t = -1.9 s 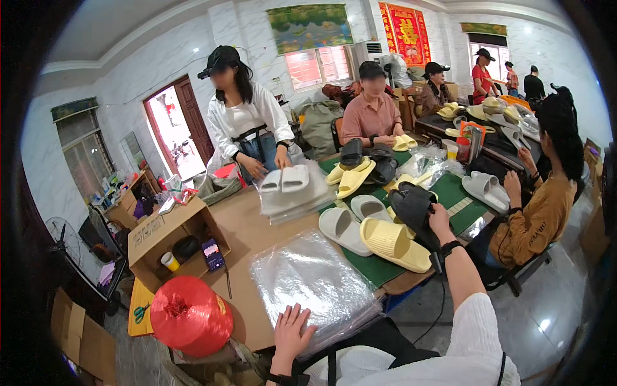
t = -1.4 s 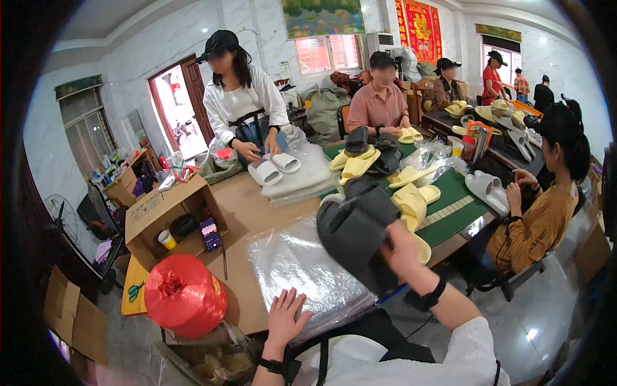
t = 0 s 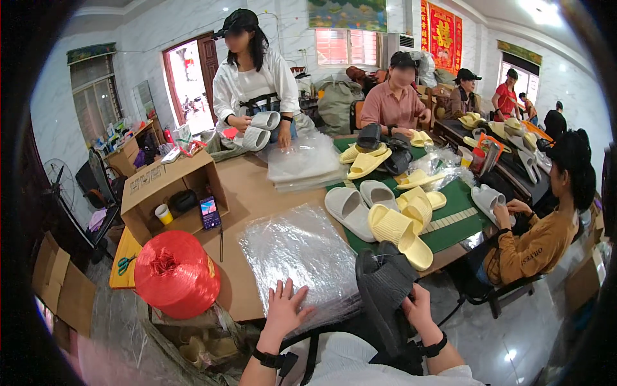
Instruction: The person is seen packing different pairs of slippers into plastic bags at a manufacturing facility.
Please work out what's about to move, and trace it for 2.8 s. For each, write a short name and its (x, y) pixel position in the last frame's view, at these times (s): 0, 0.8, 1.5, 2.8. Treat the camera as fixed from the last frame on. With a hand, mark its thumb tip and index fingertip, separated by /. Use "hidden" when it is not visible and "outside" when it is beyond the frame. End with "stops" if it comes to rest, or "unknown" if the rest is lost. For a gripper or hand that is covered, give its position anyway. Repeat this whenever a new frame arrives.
pair of black slippers: (386, 289) (393, 288) (347, 319) (310, 267)
left hand: (312, 309)/(305, 288) (300, 304)/(301, 289) (301, 290)/(303, 282) (306, 321)/(310, 308)
right hand: (399, 293)/(399, 290) (405, 293)/(402, 286) (370, 325)/(381, 320) (307, 292)/(310, 269)

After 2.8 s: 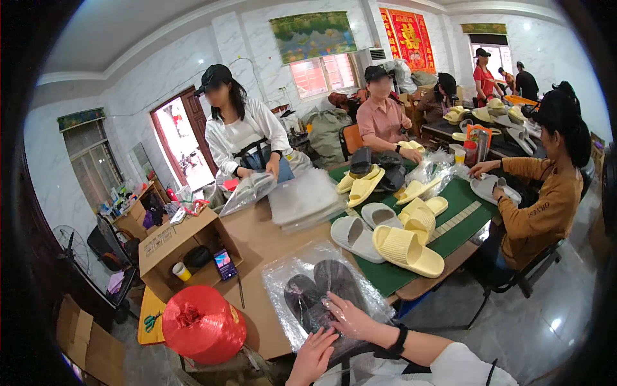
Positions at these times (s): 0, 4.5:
right hand: (330, 321)/(329, 299) (352, 301)/(354, 299)

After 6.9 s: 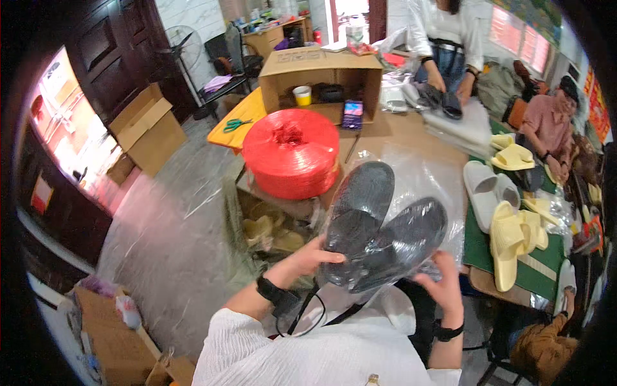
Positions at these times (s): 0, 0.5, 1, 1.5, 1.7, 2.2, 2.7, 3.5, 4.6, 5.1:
pair of black slippers: (381, 230) (246, 234) hidden hidden hidden hidden hidden hidden hidden hidden
pair of yellow slippers: (506, 244) (506, 244) (506, 244) (506, 244) (506, 244) (506, 244) (485, 237) (412, 246) (424, 235) (420, 231)
clear plastic bag: (384, 224) (248, 235) hidden hidden hidden hidden hidden hidden hidden hidden
left hand: (343, 260)/(350, 239) (223, 239)/(224, 239) (282, 222)/(283, 211) (298, 239)/(289, 240) (324, 265)/(329, 262) (385, 243)/(390, 221) (386, 245)/(389, 223) (386, 249)/(391, 229) (387, 246)/(390, 224) (386, 244)/(389, 223)
right hand: (414, 279)/(428, 255) (432, 264)/(441, 252) (426, 262)/(435, 253) (431, 265)/(441, 256) (423, 260)/(432, 251) (477, 259)/(485, 249) (498, 234)/(505, 224) (421, 232)/(425, 224) (419, 234)/(430, 219) (413, 235)/(426, 230)

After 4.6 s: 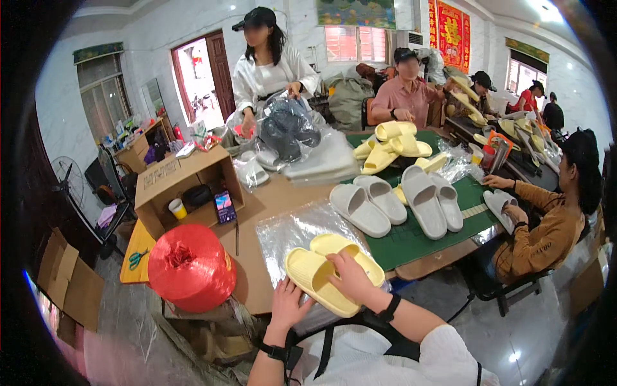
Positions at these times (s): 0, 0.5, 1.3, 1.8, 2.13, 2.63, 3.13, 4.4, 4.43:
pair of yellow slippers: (333, 274) (331, 272) (383, 266) (431, 267) (425, 271) (419, 274) (359, 308) (320, 257) (320, 256)
clear plastic bag: (308, 251) (308, 251) (308, 251) (308, 251) (316, 257) (318, 260) (313, 257) (320, 263) (320, 263)
left hand: (313, 299)/(304, 280) (312, 298)/(303, 281) (318, 303)/(304, 277) (326, 307)/(321, 284) (324, 287)/(324, 277) (321, 289)/(323, 285) (317, 282)/(323, 275) (329, 320)/(344, 313) (324, 320)/(338, 313)
right hand: (331, 275)/(332, 258) (328, 278)/(337, 266) (391, 265)/(389, 263) (431, 271)/(425, 266) (424, 275)/(419, 270) (420, 277)/(415, 272) (373, 314)/(375, 308) (320, 259)/(326, 252) (321, 265)/(327, 254)

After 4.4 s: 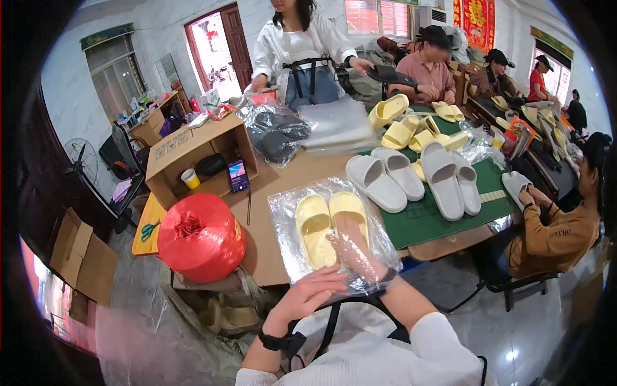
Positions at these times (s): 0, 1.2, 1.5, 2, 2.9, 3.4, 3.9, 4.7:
left hand: (331, 297)/(345, 290) (286, 276)/(294, 273) (293, 280)/(299, 275) (311, 265)/(305, 243) (313, 259)/(305, 240) stops
right hand: (332, 238)/(339, 227) (398, 240)/(394, 242) (395, 243)/(393, 242) (363, 252)/(364, 229) (365, 247)/(367, 229) (367, 247)/(370, 230) (366, 246)/(368, 229) (376, 220)/(377, 207)

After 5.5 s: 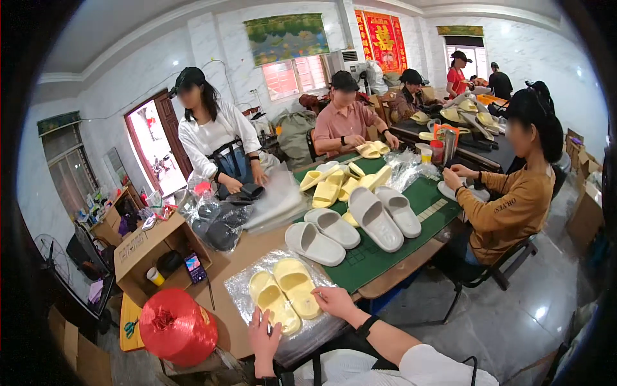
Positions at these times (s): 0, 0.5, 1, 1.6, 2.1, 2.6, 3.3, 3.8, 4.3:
left hand: (279, 326)/(268, 312) (281, 325)/(269, 311) (281, 325)/(269, 312) (280, 327)/(270, 313) (285, 326)/(272, 312) (286, 322)/(273, 308) (277, 323)/(253, 318) (286, 319)/(265, 309) (279, 338)/(250, 331)
right hand: (316, 296)/(314, 293) (317, 296)/(315, 293) (317, 296)/(315, 293) (343, 270)/(348, 255) (326, 294)/(322, 290) (345, 274)/(361, 247) (316, 300)/(317, 292) stops

